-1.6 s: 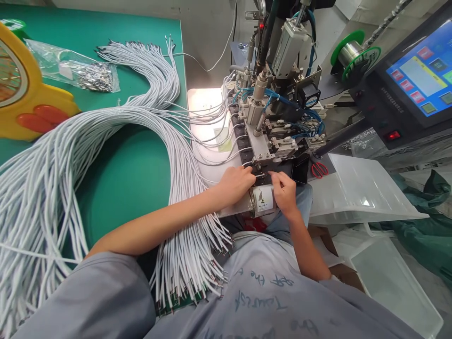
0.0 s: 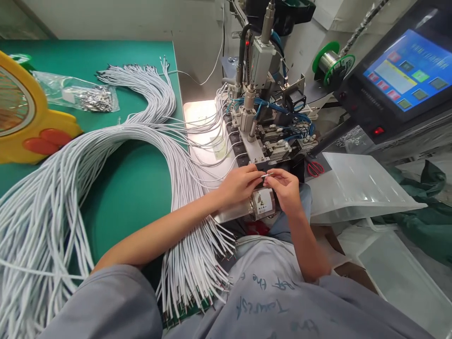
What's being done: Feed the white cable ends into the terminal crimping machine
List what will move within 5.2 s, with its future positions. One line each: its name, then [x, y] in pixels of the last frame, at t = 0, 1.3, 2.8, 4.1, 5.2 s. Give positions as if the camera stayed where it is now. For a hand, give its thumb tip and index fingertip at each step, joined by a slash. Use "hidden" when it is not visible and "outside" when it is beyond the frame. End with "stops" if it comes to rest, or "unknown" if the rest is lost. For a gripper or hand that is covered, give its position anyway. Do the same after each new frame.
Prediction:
white cable: [264, 176] [261, 177] [258, 177] [234, 178] [238, 157]
left hand: [261, 178]/[266, 177] [253, 178]/[258, 181] [253, 182]/[259, 178] [215, 199]/[215, 205] [246, 185]/[245, 188]
right hand: [267, 177]/[266, 173] [264, 177]/[266, 185] [262, 173]/[263, 177] [260, 191]/[256, 196] [275, 187]/[268, 189]

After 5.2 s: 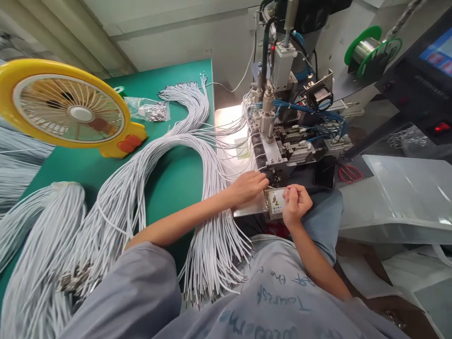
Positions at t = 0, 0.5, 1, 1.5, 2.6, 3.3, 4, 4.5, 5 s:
white cable: [267, 186] [268, 172] [261, 171] [259, 171] [271, 173] [286, 176] [281, 173] [279, 172] [278, 171]
left hand: [263, 183]/[261, 186] [264, 173]/[268, 176] [265, 172]/[267, 176] [265, 172]/[265, 177] [260, 180]/[264, 179] [267, 185]/[273, 184] [266, 180]/[273, 180] [266, 182]/[273, 181] [270, 181]/[274, 180]
right hand: [291, 187]/[285, 188] [273, 178]/[274, 167] [268, 172]/[267, 172] [267, 170]/[266, 171] [276, 173]/[272, 176] [289, 179]/[283, 179] [282, 175]/[280, 179] stops

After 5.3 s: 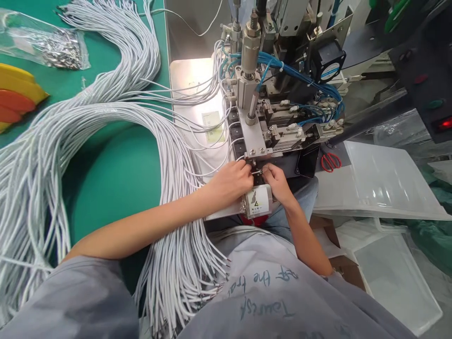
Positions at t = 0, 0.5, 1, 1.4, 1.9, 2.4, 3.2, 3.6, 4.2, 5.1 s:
white cable: [256, 172] [252, 176] [232, 166] [224, 180] [224, 180] [224, 180] hidden hidden hidden hidden
white cable: hidden hidden hidden hidden [199, 187] [215, 197] [250, 202] [275, 194] [267, 192] [264, 186]
left hand: [244, 177]/[244, 179] [238, 180]/[237, 185] [233, 171]/[237, 173] [127, 129]/[146, 110] [120, 116]/[120, 94] [122, 112]/[127, 87] [166, 208]/[174, 192] [271, 194]/[271, 193] [265, 196]/[266, 199] [262, 190]/[263, 194]
right hand: [261, 167]/[264, 176] [265, 175]/[255, 169] [248, 210]/[241, 208] [210, 230]/[205, 234] [200, 202]/[196, 183] [221, 211]/[211, 200] [274, 211]/[269, 202] [287, 200]/[277, 190] [270, 195]/[267, 196] [269, 181]/[264, 184]

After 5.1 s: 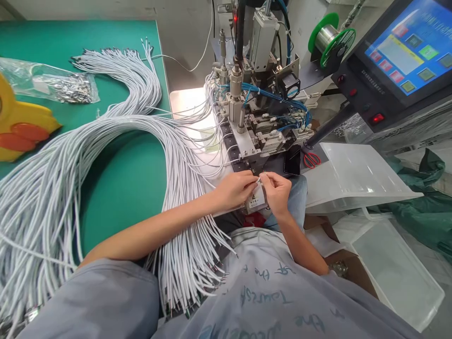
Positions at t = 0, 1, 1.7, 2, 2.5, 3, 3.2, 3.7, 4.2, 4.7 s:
white cable: [258, 180] [260, 174] [254, 174] [252, 171] [253, 172] [254, 171] [254, 171] [254, 171] [248, 172] [234, 163]
left hand: [256, 183]/[257, 188] [256, 179]/[260, 180] [248, 177]/[250, 181] [243, 177]/[252, 174] [244, 179]/[251, 173] [243, 179]/[251, 174] [243, 179]/[250, 174] [243, 179]/[251, 174] [235, 180]/[235, 185] [229, 172]/[231, 174]
right hand: [261, 175]/[257, 179] [266, 171]/[264, 173] [258, 172]/[259, 174] [256, 170]/[256, 172] [255, 170]/[256, 173] [259, 171]/[257, 171] [257, 171]/[257, 174] [256, 168]/[257, 171] [261, 164]/[264, 173] [214, 212]/[213, 211]

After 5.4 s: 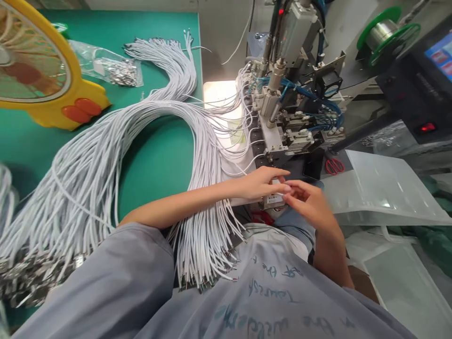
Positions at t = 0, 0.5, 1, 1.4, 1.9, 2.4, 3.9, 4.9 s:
white cable: [281, 186] [293, 183] [291, 183] [287, 180] [285, 176] [274, 165] [257, 155] [257, 155]
left hand: [289, 189]/[292, 176] [295, 189]/[286, 193] [294, 187]/[291, 191] [286, 180]/[284, 185] [283, 179]/[282, 184] [266, 169]/[265, 174] [251, 164]/[253, 168] [281, 178]/[285, 179]
right hand: [281, 195]/[283, 193] [301, 185]/[294, 184] [292, 183]/[289, 181] [291, 179]/[284, 177] [290, 172]/[284, 179] [279, 166]/[277, 169] [288, 173]/[285, 180] [283, 181]/[283, 182]

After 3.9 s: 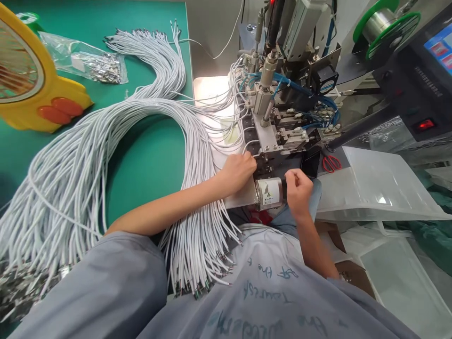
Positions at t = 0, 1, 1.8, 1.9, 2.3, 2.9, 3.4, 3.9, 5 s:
white cable: hidden [277, 181] [276, 175] [276, 175] [275, 172] [271, 167] [269, 165] [269, 164] [251, 156]
left hand: [244, 166]/[247, 169] [276, 180]/[280, 181] [268, 175]/[274, 180] [269, 175]/[274, 181] [268, 175]/[272, 178] [260, 173]/[261, 175] [260, 172]/[267, 170] [259, 173]/[266, 169] [270, 174]/[261, 180]
right hand: [283, 174]/[280, 181] [278, 183]/[278, 183] [278, 174]/[275, 176] [277, 173]/[275, 176] [277, 172]/[274, 178] [277, 167]/[273, 169] [273, 166]/[272, 168] [271, 164]/[273, 171] [259, 200]/[256, 200]

